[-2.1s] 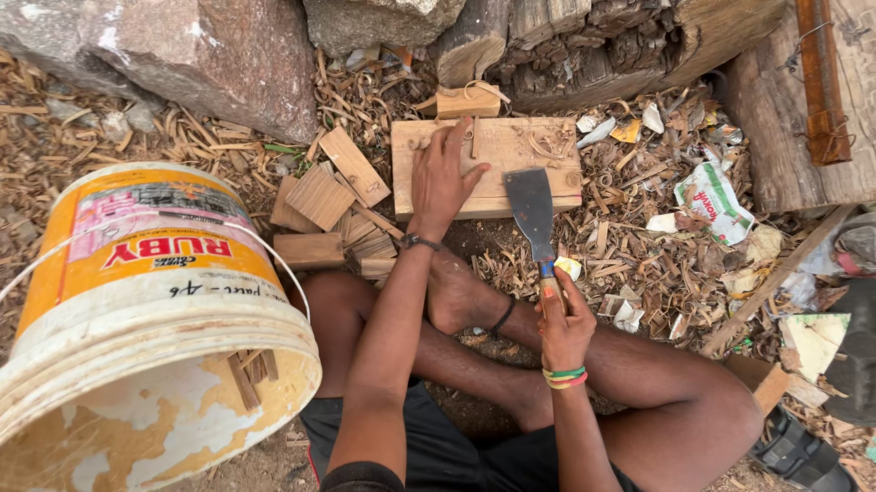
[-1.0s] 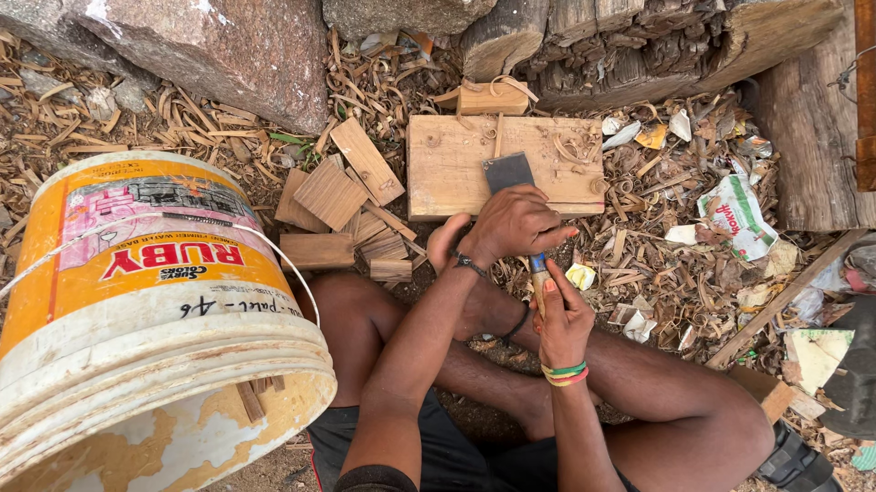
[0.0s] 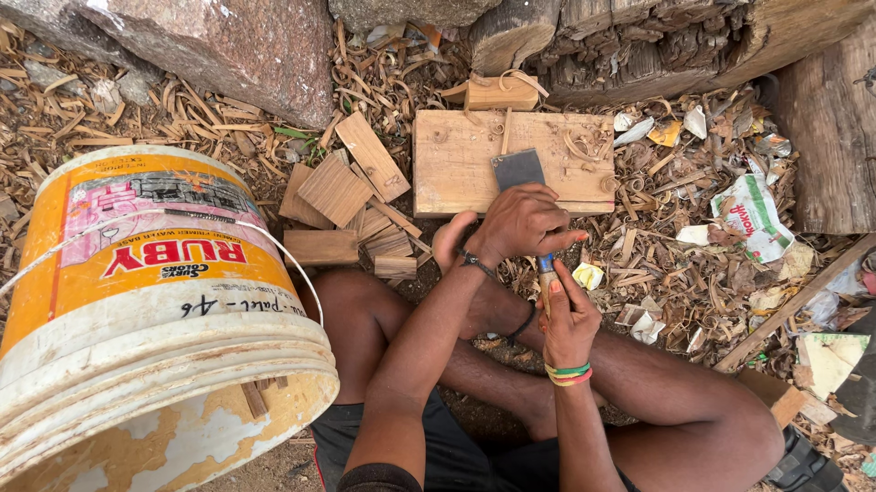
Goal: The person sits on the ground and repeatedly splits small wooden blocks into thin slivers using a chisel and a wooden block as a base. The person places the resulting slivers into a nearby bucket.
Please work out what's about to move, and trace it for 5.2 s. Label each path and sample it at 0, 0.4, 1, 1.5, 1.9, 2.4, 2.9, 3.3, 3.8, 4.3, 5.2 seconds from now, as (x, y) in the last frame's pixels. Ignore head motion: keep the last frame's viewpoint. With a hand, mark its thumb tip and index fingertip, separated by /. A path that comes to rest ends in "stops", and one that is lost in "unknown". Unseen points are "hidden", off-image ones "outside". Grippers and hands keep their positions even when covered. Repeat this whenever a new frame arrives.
wide-bladed chisel with wooden handle: (535, 225) (530, 225) (527, 190) (533, 192) (611, 236) (590, 247) (569, 245) (561, 250) (543, 244) (533, 238) (531, 208)
thin wooden sliver: (506, 131) (506, 131) (506, 131) (518, 143) (524, 149) (509, 143) (511, 136) (498, 158) (503, 142) (508, 129) (508, 129)
left hand: (587, 239)/(554, 232) (581, 221)/(564, 217) (577, 184)/(580, 173) (579, 189)/(585, 168) (515, 183)/(510, 136) (515, 174)/(516, 144) (507, 160)/(513, 121) (522, 189)/(517, 134) (588, 284)/(583, 258) (585, 255)/(552, 250) (582, 213)/(563, 212)
right hand: (555, 286)/(557, 263) (539, 287)/(545, 264) (527, 249)/(537, 226) (536, 243)/(544, 221) (606, 285)/(615, 265) (592, 298)/(601, 273) (573, 298)/(582, 274) (562, 303)/(571, 280) (551, 297)/(555, 277) (545, 292)/(548, 269) (532, 265)/(541, 242)

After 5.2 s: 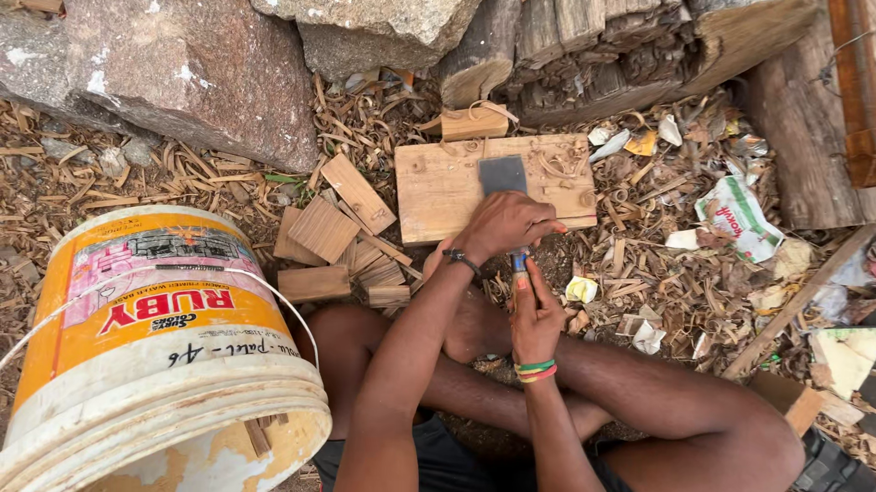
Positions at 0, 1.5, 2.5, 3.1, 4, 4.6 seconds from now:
wide-bladed chisel with wooden handle: (513, 227) (558, 256) (530, 255) (533, 253) (530, 230) (487, 264)
thin wooden sliver: (486, 148) (407, 186) (420, 237) (632, 59) hidden hidden
left hand: (562, 226)/(545, 228) (403, 205)/(410, 194) (419, 250)/(413, 229) (616, 87)/(610, 75) (494, 399)/(495, 389) (169, 392)/(94, 375)
right hand: (521, 282)/(529, 259) (555, 306)/(569, 286) (535, 301)/(546, 280) (539, 299)/(547, 279) (519, 283)/(543, 263) (483, 305)/(486, 303)

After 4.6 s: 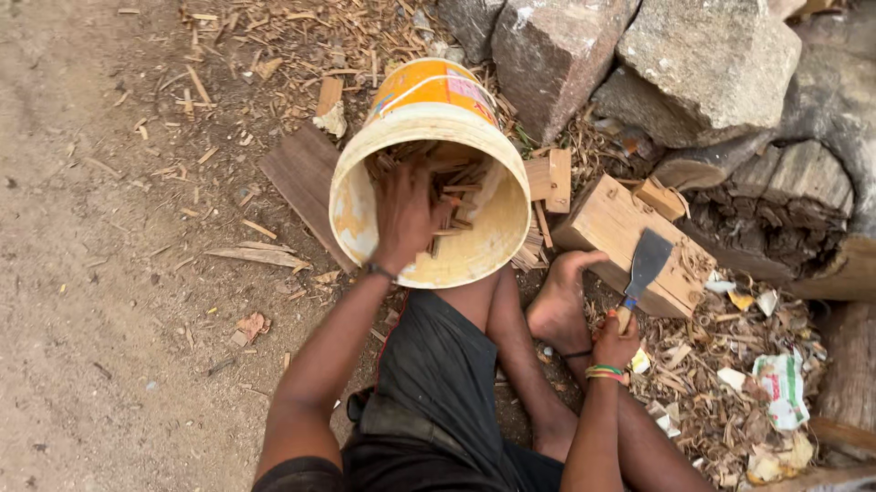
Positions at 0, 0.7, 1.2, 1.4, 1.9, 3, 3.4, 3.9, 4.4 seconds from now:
thin wooden sliver: hidden hidden hidden hidden hidden hidden hidden (437, 234) (594, 300)
white and orange plastic paint bucket: (430, 178) (430, 178) (382, 176) (407, 181) stops
left hand: (454, 200)/(428, 160) (423, 174)/(418, 159) (407, 138)/(406, 130) (428, 186)/(436, 171) (405, 182)/(419, 165) (433, 191)/(428, 188) (444, 200)/(441, 186) (438, 232)/(444, 218) (588, 307)/(592, 277)
right hand: (613, 310)/(614, 311) (603, 303)/(605, 301) (605, 305)/(609, 301) (605, 307)/(607, 304) (609, 305)/(610, 305) (606, 298)/(606, 299) (605, 301)/(608, 298) (613, 304)/(614, 301) (624, 316)/(638, 308)

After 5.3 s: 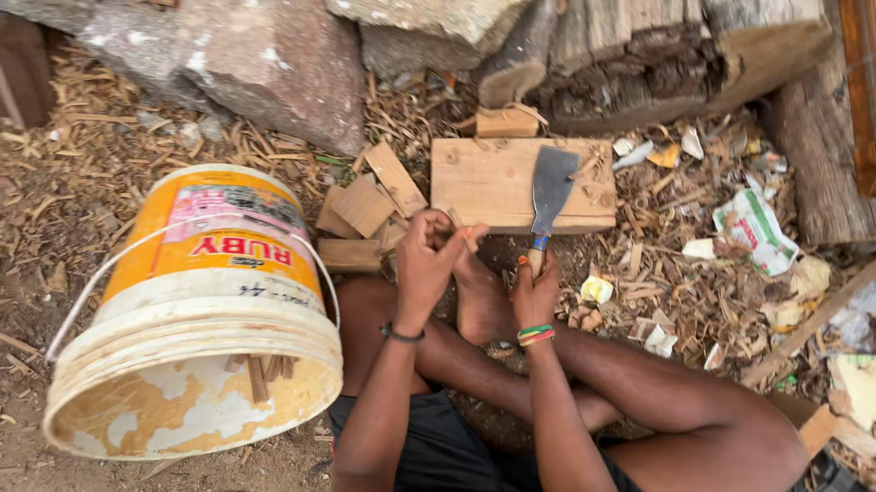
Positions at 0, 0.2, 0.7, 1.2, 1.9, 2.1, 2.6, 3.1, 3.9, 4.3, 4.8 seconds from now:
wide-bladed chisel with wooden handle: (545, 213) (488, 212) (568, 218) (576, 255) (560, 252) (557, 251) (553, 247) (523, 242) (521, 238) (517, 233) (511, 224)
thin wooden sliver: (461, 230) (447, 245) (443, 261) (476, 159) (495, 166) (495, 166) (493, 150) stops
left hand: (465, 229)/(448, 222) (455, 243)/(436, 237) (449, 258)/(432, 252) (492, 163)/(479, 161) (491, 196)/(482, 168) (495, 189)/(482, 163) (523, 206)/(502, 159) (571, 256)/(542, 254) (569, 251)/(540, 250) (566, 241)/(534, 248) (562, 233)/(525, 238)
right hand: (524, 260)/(535, 250) (471, 254)/(484, 247) (570, 264)/(575, 256) (570, 306)/(588, 288) (556, 306)/(572, 285) (546, 302)/(564, 281) (552, 297)/(567, 272) (538, 295)/(544, 274) (542, 288)/(541, 268) (522, 285)/(528, 265) (516, 277)/(524, 258)

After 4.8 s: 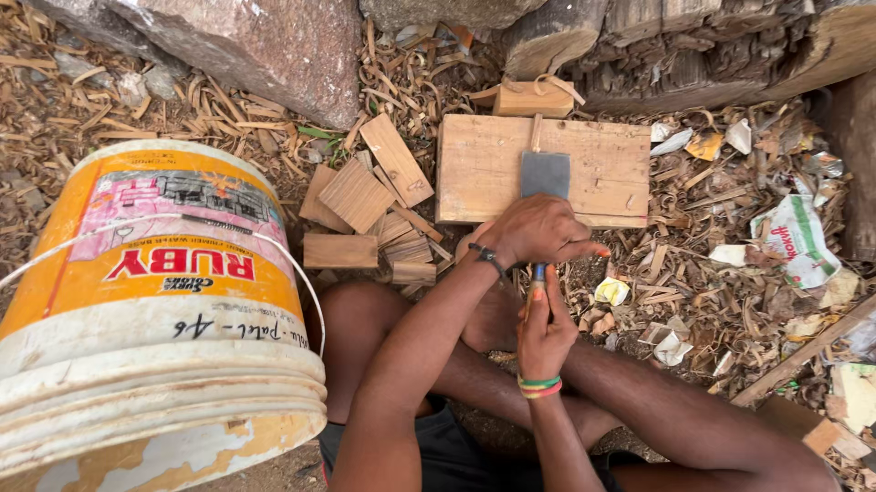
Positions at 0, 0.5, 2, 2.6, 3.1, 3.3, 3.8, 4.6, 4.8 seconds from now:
wide-bladed chisel with wooden handle: (541, 230) (550, 209) (575, 281) (580, 276) (560, 260) stops
left hand: (605, 255)/(555, 249) (617, 218)/(583, 213) (546, 187)/(557, 144) (570, 224)/(563, 162) (613, 284)/(575, 277) (614, 280)/(580, 272) (613, 274)/(582, 265) (614, 280)/(577, 265) (614, 282)/(581, 265)
right hand: (539, 293)/(549, 268) (550, 266)/(557, 243) (575, 336)/(585, 312) (583, 333)/(592, 310) (571, 323)/(574, 300) stops

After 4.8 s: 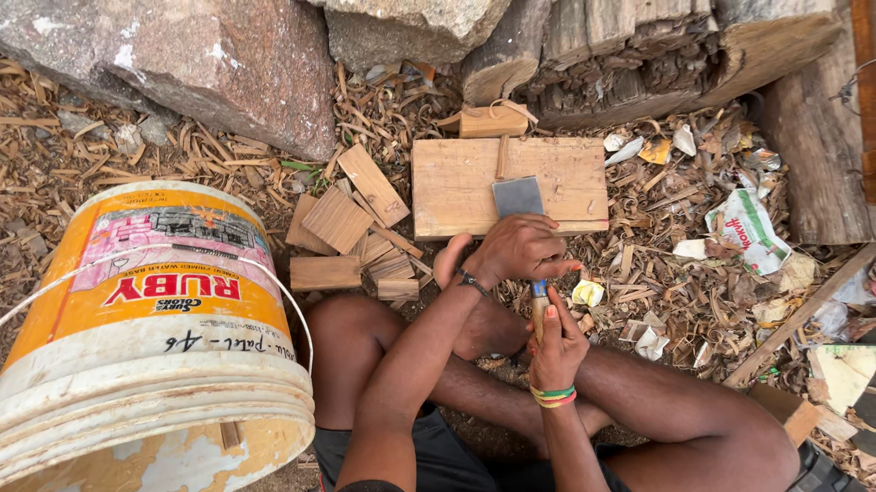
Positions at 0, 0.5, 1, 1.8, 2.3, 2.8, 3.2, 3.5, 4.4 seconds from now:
wide-bladed chisel with wooden handle: (531, 250) (527, 246) (521, 238) (526, 206) (567, 273) (550, 259) (549, 259) stops
left hand: (577, 269)/(548, 258) (575, 256)/(543, 249) (567, 232)/(544, 244) (579, 201)/(557, 201) (613, 290)/(589, 284) (597, 274)/(574, 268) (601, 282)/(571, 271) (597, 272)/(566, 267) (590, 265)/(558, 264)
right hand: (551, 310)/(549, 289) (550, 304)/(547, 283) (535, 296)/(538, 275) (536, 256)/(535, 236) (573, 323)/(578, 301) (558, 310)/(561, 288) (562, 311)/(562, 289) stops

